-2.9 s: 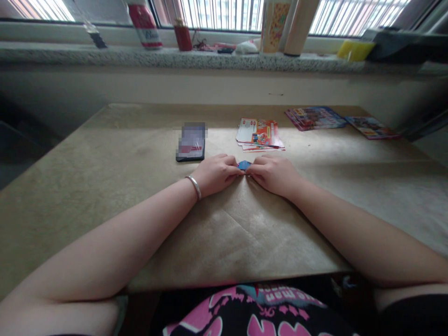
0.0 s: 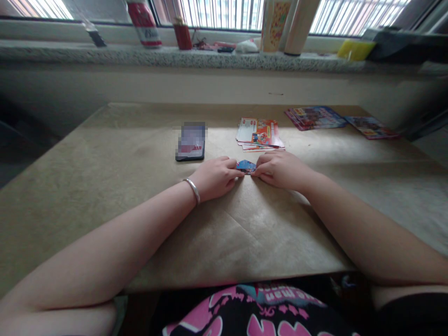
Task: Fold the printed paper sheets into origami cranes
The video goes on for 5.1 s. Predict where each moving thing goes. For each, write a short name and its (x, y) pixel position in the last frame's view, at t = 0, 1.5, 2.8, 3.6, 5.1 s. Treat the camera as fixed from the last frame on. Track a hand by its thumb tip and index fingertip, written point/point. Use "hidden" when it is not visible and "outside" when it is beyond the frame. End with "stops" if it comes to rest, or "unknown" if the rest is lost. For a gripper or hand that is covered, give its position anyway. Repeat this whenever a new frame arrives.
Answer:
right hand: (259, 174)/(254, 178) (258, 169)/(250, 169) (252, 180)/(247, 178) (249, 176)/(246, 177) (250, 170)/(255, 174)

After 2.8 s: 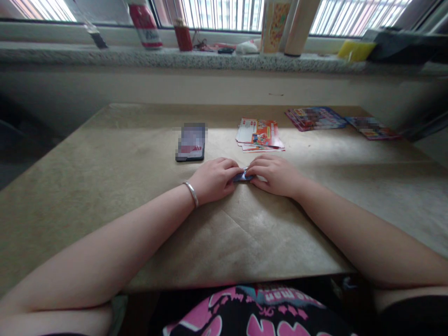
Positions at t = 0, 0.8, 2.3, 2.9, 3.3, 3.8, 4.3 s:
left hand: (232, 181)/(244, 174) (241, 178)/(237, 177) stops
right hand: (251, 180)/(246, 178) (249, 177)/(246, 178) (250, 171)/(254, 175) stops

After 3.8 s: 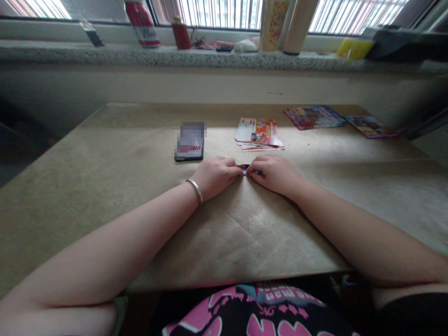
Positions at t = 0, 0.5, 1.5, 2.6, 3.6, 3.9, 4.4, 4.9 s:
left hand: (238, 174)/(241, 174) (238, 175)/(241, 175) (238, 178)/(239, 179) (232, 179)/(231, 179) (234, 179)/(239, 177) (234, 180)/(240, 177) stops
right hand: (251, 174)/(247, 175) (251, 173)/(248, 174) (251, 174)/(247, 177) (254, 174)/(247, 177) (257, 173)/(251, 177) (262, 173)/(255, 177) (261, 166)/(254, 169) (248, 174)/(245, 171)

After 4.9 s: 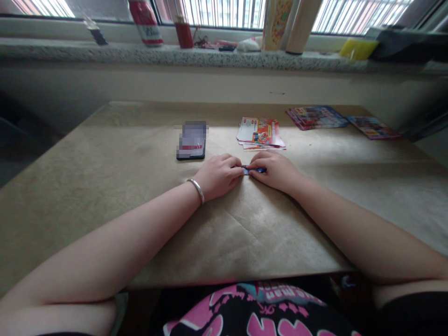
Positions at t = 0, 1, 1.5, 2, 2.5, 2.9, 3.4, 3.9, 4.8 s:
left hand: (239, 175)/(243, 174) (238, 169)/(239, 170) (240, 165)/(241, 167) (242, 167)/(241, 168) (242, 168)/(241, 168) (243, 171)/(240, 171) (241, 168)/(239, 171) (239, 169)/(240, 170) (235, 167)/(232, 168)
right hand: (249, 173)/(247, 171) (250, 167)/(250, 168) (249, 164)/(247, 167) (249, 165)/(246, 166) (249, 168)/(246, 166) (248, 170)/(249, 170) (260, 169)/(259, 170) (272, 167)/(272, 168) (256, 168)/(255, 168)

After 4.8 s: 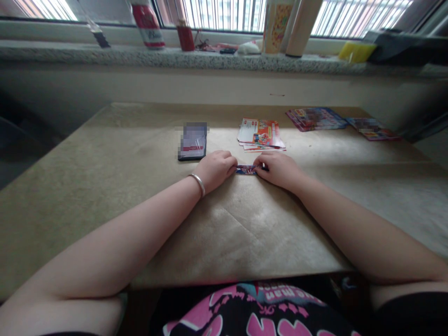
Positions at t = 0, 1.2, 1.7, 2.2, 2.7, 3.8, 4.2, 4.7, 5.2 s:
left hand: (235, 167)/(232, 169) (238, 166)/(240, 167) (242, 170)/(243, 170) (239, 167)/(238, 168) (241, 170)/(238, 171) (241, 173)/(239, 175) (240, 176)/(247, 173) (238, 179)/(246, 177) (228, 178)/(238, 180)
right hand: (257, 169)/(255, 169) (254, 167)/(257, 164) (252, 163)/(253, 161) (251, 162)/(249, 167) (247, 167)/(248, 169) (247, 173)/(248, 175) (253, 170)/(254, 172) stops

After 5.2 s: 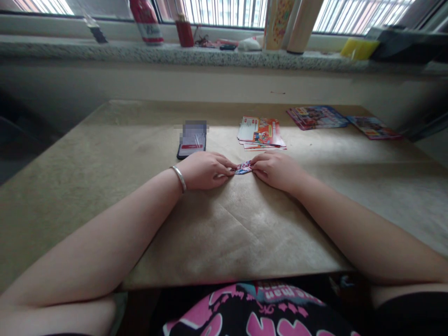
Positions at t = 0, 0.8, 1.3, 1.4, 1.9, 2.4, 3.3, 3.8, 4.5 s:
left hand: (227, 177)/(237, 179) (231, 170)/(233, 171) (236, 176)/(238, 169) (235, 177)/(242, 167) (237, 179)/(245, 168) (238, 176)/(243, 172) (239, 175)/(240, 175) stops

